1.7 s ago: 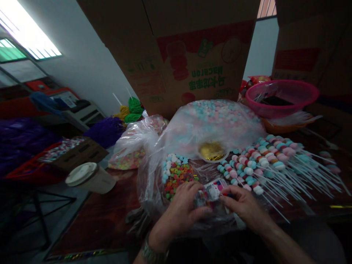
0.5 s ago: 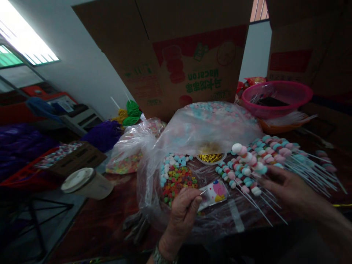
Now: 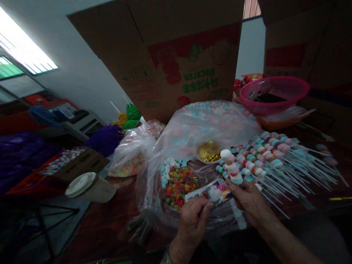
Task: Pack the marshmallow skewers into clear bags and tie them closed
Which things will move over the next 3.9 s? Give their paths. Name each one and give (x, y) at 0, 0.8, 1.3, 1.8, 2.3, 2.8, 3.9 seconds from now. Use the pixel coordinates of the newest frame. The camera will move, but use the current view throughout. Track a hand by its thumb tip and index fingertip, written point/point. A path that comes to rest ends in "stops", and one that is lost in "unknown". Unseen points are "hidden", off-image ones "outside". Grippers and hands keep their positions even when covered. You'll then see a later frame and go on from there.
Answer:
clear printed candy bag: (212, 196) (212, 198) (225, 211) (215, 196) (219, 205) (221, 209) (196, 194)
marshmallow skewer: (233, 169) (253, 198) (236, 175) (253, 181) (254, 203) (239, 209) (205, 201)
left hand: (208, 206)/(210, 207) (201, 206)/(206, 199) (215, 215)/(220, 208) (203, 205)/(208, 203) (207, 203)/(212, 204) (240, 232)/(226, 210) (194, 178)/(194, 177)
right hand: (227, 180)/(234, 192) (293, 200)/(271, 196) (237, 199)/(236, 209) (264, 200)/(254, 196) (293, 206)/(267, 199) (267, 211)/(254, 215) (231, 218)/(237, 231)

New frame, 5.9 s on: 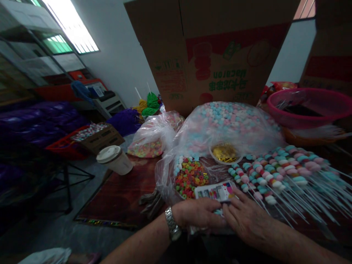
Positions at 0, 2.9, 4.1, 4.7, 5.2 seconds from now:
clear printed candy bag: (215, 213) (209, 214) (215, 190) (292, 215) hidden
marshmallow skewer: (217, 213) (209, 214) (215, 192) (292, 217) hidden
clear printed candy bag: hidden hidden hidden (220, 192) (229, 190)
left hand: (232, 224)/(226, 230) (217, 196)/(220, 199) (212, 191)/(224, 188) (260, 242)/(254, 250) (225, 189)/(222, 184)
right hand: (233, 219)/(221, 214) (218, 201)/(218, 198) (214, 209)/(216, 221) (291, 222)/(278, 213) (292, 227)/(286, 220)

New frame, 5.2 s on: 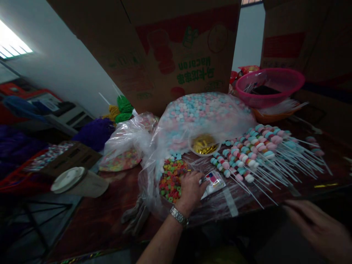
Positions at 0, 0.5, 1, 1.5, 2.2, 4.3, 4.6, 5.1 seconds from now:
clear printed candy bag: (212, 183) (205, 188) (208, 185) (210, 184) (225, 198) (222, 203) (224, 199) (229, 201)
left hand: (208, 183)/(205, 179) (196, 187)/(197, 186) (209, 194)/(205, 178) (207, 194)/(202, 179) (224, 205)/(216, 202) (234, 216)/(219, 207) (240, 221)/(224, 205) (246, 223)/(229, 202)
right hand: (266, 203)/(261, 197) (212, 180)/(213, 182) (212, 177)/(209, 171) (224, 169)/(219, 165) (230, 194)/(234, 203) unknown

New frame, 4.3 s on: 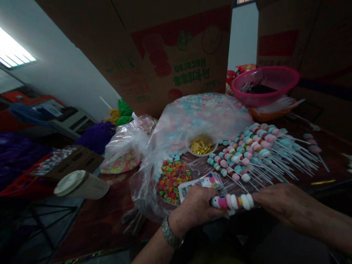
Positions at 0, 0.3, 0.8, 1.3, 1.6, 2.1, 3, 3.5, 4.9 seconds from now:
clear printed candy bag: (218, 202) (219, 198) (225, 200) (221, 197) (224, 202) (215, 203) (214, 220) (183, 207) (181, 206)
marshmallow skewer: hidden (231, 198) (227, 199) (219, 197) (223, 202) (215, 203) (216, 219) (183, 206) (181, 205)
left hand: (229, 215)/(216, 206) (235, 219)/(221, 204) (240, 221)/(226, 201) (231, 216)/(222, 185) (225, 211)/(223, 214) (223, 204)/(224, 210) (209, 217)/(213, 216) (187, 189)/(189, 192) (184, 191)/(187, 195)

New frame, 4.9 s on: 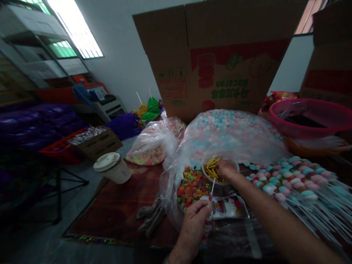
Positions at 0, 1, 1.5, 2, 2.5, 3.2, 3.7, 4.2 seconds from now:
clear printed candy bag: (207, 220) (209, 219) (205, 216) (218, 221) (221, 256) (232, 207) (267, 228) hidden
marshmallow skewer: (207, 219) (209, 218) (205, 215) (218, 221) (221, 255) (232, 207) (267, 228) hidden
clear printed candy bag: hidden hidden hidden hidden hidden hidden (228, 207) (235, 207)
gold twist tie: hidden hidden hidden (219, 202) (226, 223) hidden hidden hidden
left hand: (213, 204)/(214, 210) (215, 196)/(213, 199) (210, 192)/(210, 197) (220, 206)/(225, 213) (227, 235)/(228, 231) (209, 206)/(224, 228) (271, 263)/(254, 262) (231, 201)/(231, 199)

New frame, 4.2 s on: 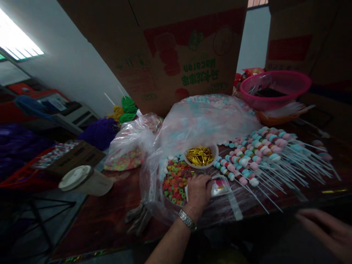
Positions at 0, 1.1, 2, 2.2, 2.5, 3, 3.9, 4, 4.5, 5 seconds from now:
clear printed candy bag: (215, 187) (234, 201) (211, 183) (214, 184) (216, 188) (227, 201) (223, 207) (223, 208) (225, 201) (217, 204)
marshmallow skewer: hidden hidden (242, 153) (256, 160) (254, 186) (237, 200) (226, 206) (225, 207) (222, 202) (213, 206)
left hand: (213, 182)/(213, 181) (228, 202)/(225, 202) (202, 195)/(210, 189) (203, 195)/(212, 188) (208, 194)/(214, 190) (242, 217)/(228, 207) (228, 228)/(218, 197) (226, 230)/(217, 211) (238, 218)/(232, 210) (216, 212)/(215, 214)
right hand: (273, 206)/(272, 205) (240, 199)/(243, 211) (260, 162)/(254, 161) (286, 172)/(271, 162) (290, 183)/(271, 180) (258, 198)/(252, 199) (250, 207)/(248, 213) (254, 203)/(248, 208) (245, 196)/(241, 202) (231, 188)/(234, 197)

